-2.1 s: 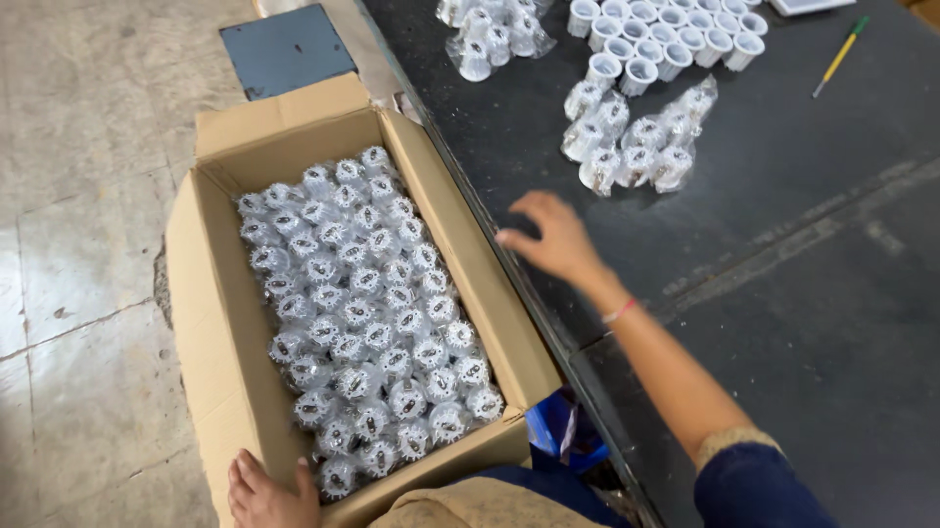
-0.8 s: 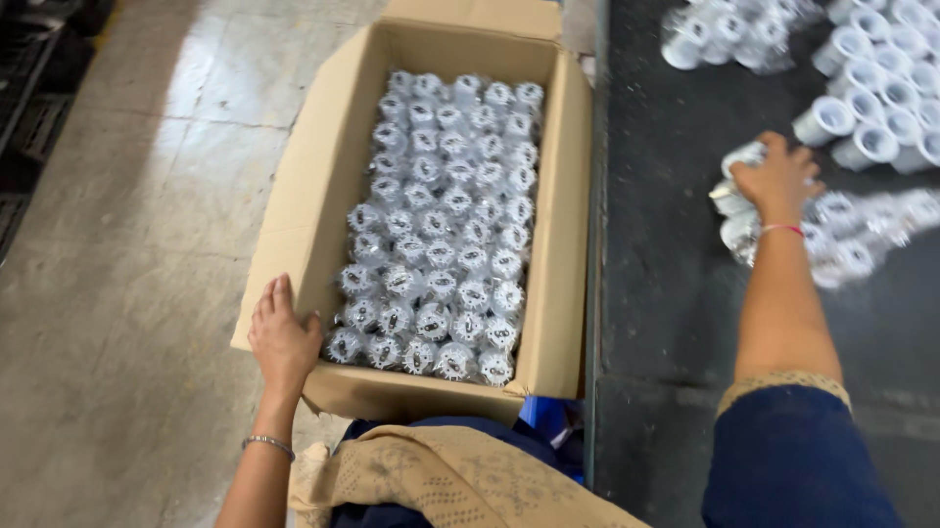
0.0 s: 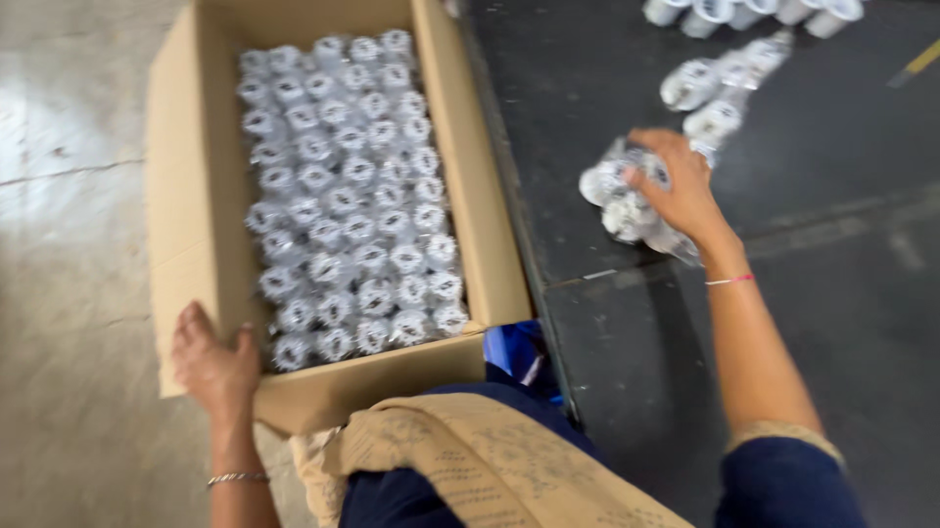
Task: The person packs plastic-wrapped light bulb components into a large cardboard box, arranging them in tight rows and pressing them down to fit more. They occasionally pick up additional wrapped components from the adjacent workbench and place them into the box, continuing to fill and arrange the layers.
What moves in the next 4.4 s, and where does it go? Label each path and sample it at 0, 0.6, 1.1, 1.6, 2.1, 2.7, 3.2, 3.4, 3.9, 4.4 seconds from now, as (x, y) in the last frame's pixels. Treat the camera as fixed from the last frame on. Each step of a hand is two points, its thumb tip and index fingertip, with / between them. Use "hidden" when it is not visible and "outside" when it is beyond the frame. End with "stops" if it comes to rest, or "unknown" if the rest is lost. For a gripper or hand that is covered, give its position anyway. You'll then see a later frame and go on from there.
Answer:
bunch of wrapped white bulb components: (639, 217) (644, 218) (648, 221) (668, 225) (334, 332) (343, 338) (339, 349) stops
left hand: (247, 328)/(191, 303) (242, 331)/(186, 307) (253, 326)/(195, 304) (273, 323)/(210, 297) (281, 329)/(276, 297) (316, 354)/(314, 326) (307, 339)/(315, 320) (307, 359)/(308, 323) (332, 351)/(341, 326) (343, 336)/(355, 314)
right hand: (630, 181)/(637, 142) (625, 228)/(664, 202) (630, 231)/(667, 215) (667, 215)/(674, 213) (336, 349)/(354, 310) (360, 347)/(339, 321) (358, 340)/(337, 328) (356, 351)/(331, 331) (590, 184)/(625, 157) unknown

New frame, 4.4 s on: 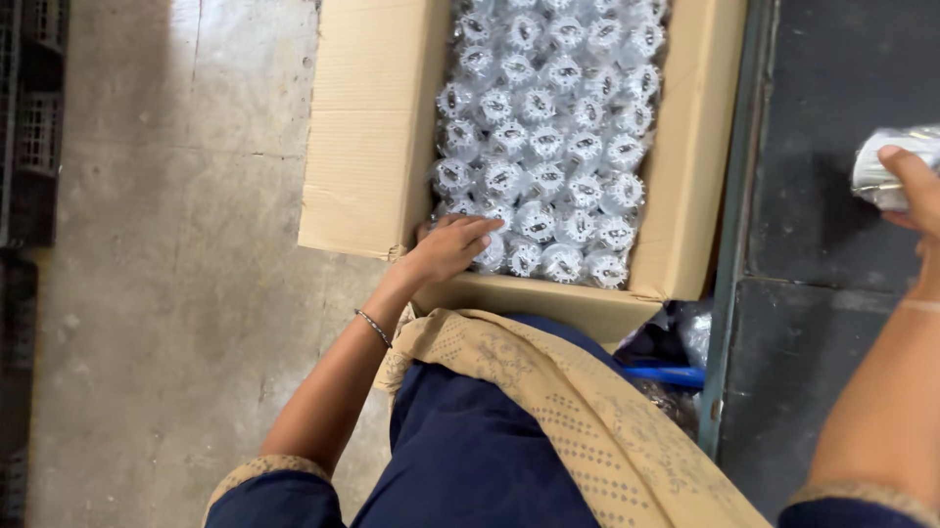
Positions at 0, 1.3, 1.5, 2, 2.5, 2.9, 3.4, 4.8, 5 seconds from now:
wrapped white bulb component: outside outside outside outside (680, 231) (607, 273) (600, 274) (617, 268) (617, 268)
wrapped white bulb component: outside outside outside outside outside outside outside (916, 135) (882, 156)
wrapped white bulb component: outside outside outside outside outside outside outside (867, 177) (841, 204)
left hand: (484, 243)/(499, 224) (537, 285)/(566, 238) (530, 270)/(560, 235) (537, 264)/(561, 244) (557, 267)/(564, 245) (568, 283)/(595, 246) (561, 283)/(583, 257) (589, 268)/(589, 246) (589, 268)/(589, 244)

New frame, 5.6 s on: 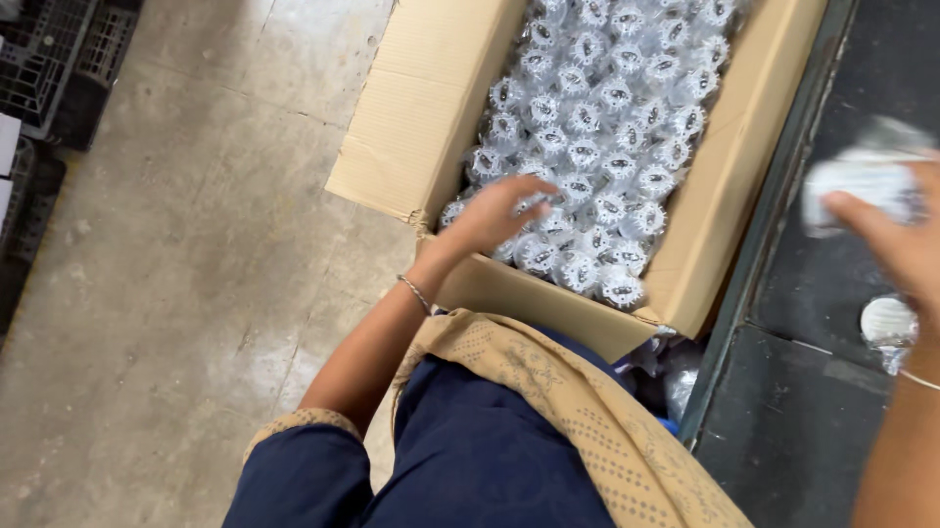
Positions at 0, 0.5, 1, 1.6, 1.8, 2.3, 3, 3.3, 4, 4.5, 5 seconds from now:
wrapped white bulb component: (864, 188) (537, 182) (528, 206) (514, 210) (514, 212) (514, 212) hidden hidden hidden hidden hidden
wrapped white bulb component: (890, 324) (890, 324) (890, 324) (890, 324) (890, 324) (850, 288) (549, 223) (537, 227) (554, 216) stops
left hand: (548, 211)/(558, 191) (521, 209)/(539, 155) (480, 190)/(505, 175) (517, 191)/(527, 169) (508, 217)/(522, 184) (508, 211)/(521, 181) (519, 208)/(530, 191) (529, 228)/(531, 191) (519, 235)/(516, 185) (508, 240)/(507, 193) (519, 230)/(518, 186)
right hand: (825, 220)/(863, 187) (517, 194)/(554, 169) (528, 219)/(521, 190) (516, 219)/(533, 181) (571, 219)/(585, 193) (807, 284)/(865, 264) (543, 240)/(543, 206) (536, 243)/(538, 204) (850, 3)/outside outside outside

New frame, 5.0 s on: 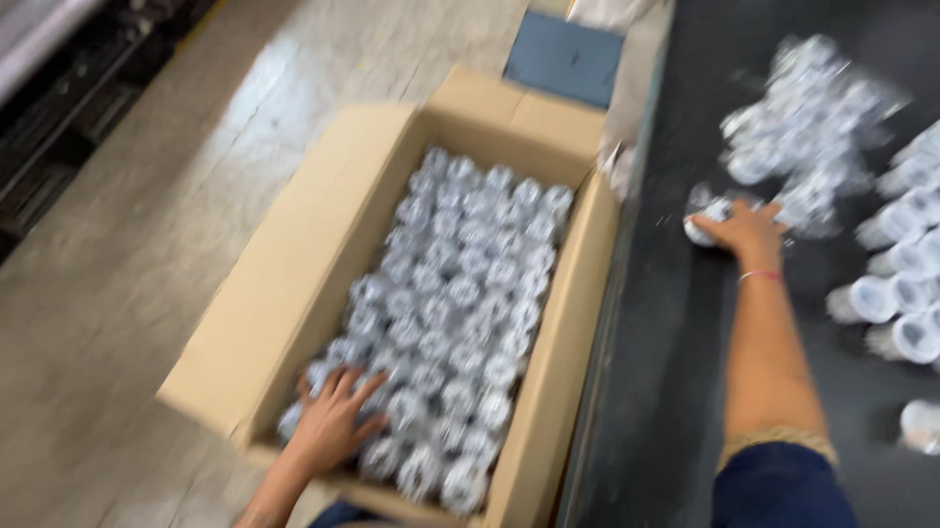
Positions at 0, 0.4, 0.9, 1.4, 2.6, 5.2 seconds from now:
bunch of wrapped white bulb components: (720, 220) (704, 342) (480, 421) (473, 442) (467, 445) hidden
wrapped white bulb component: (922, 425) hidden hidden hidden (922, 427) (724, 282)
left hand: (384, 419)/(385, 373) (398, 416)/(393, 375) (401, 381)/(407, 365) (470, 436)/(490, 420) (433, 428)/(438, 417) (322, 376)/(323, 362)
right hand: (687, 220)/(729, 199) (674, 348)/(732, 334) (456, 435)/(513, 421) (453, 454)/(496, 423) outside (700, 270)/(738, 260)

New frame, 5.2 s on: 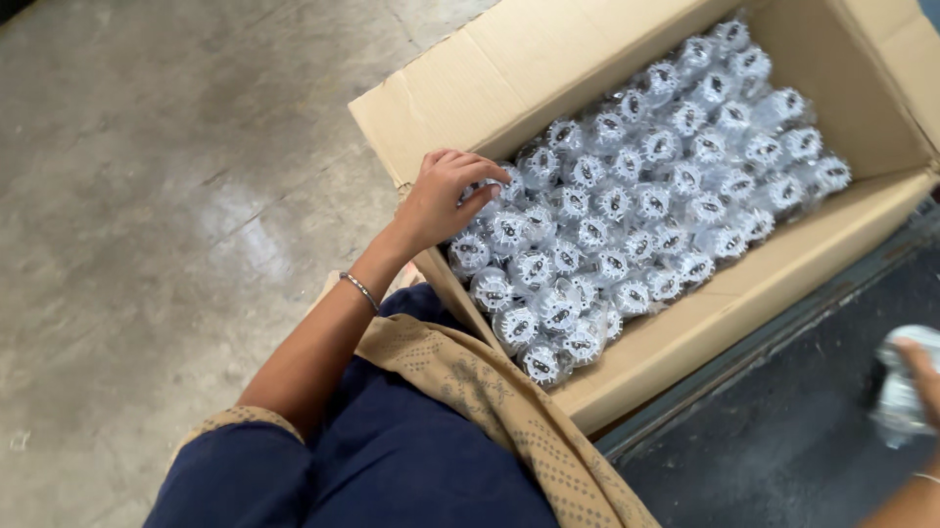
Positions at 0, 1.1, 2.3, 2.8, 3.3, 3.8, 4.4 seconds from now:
wrapped white bulb component: (908, 378) (532, 204) (586, 257) (551, 232) (543, 230) (552, 234) (556, 238)
left hand: (495, 193)/(505, 182) (628, 160)/(598, 180) (535, 204)/(563, 212) (513, 216)/(556, 202) (507, 222)/(549, 210) (521, 231)/(548, 207) (543, 220)/(540, 203)
right hand: (882, 347)/(929, 366) (515, 180)/(566, 184) (571, 266)/(598, 252) (540, 259)/(558, 228) (522, 267)/(547, 230) (536, 261)/(567, 230) (530, 260)/(564, 232)

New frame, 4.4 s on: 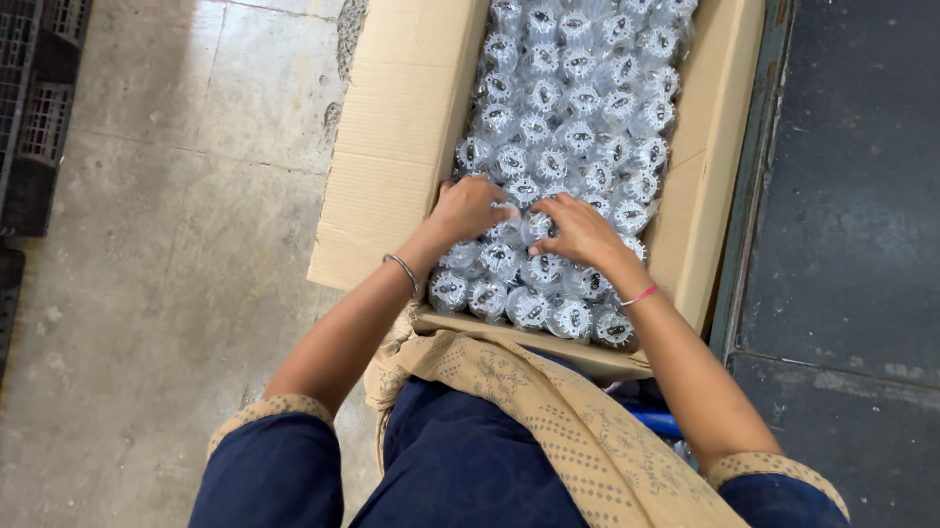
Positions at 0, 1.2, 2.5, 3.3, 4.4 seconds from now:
wrapped white bulb component: hidden outside hidden (598, 209) (623, 234)
left hand: (513, 217)/(499, 207) (495, 236)/(479, 193) (509, 215)/(493, 190) (554, 194)/(546, 184) (563, 182)/(566, 178)
right hand: (533, 254)/(537, 210) outside (780, 64)/(812, 45) (580, 220)/(617, 192) (637, 226)/(638, 202)

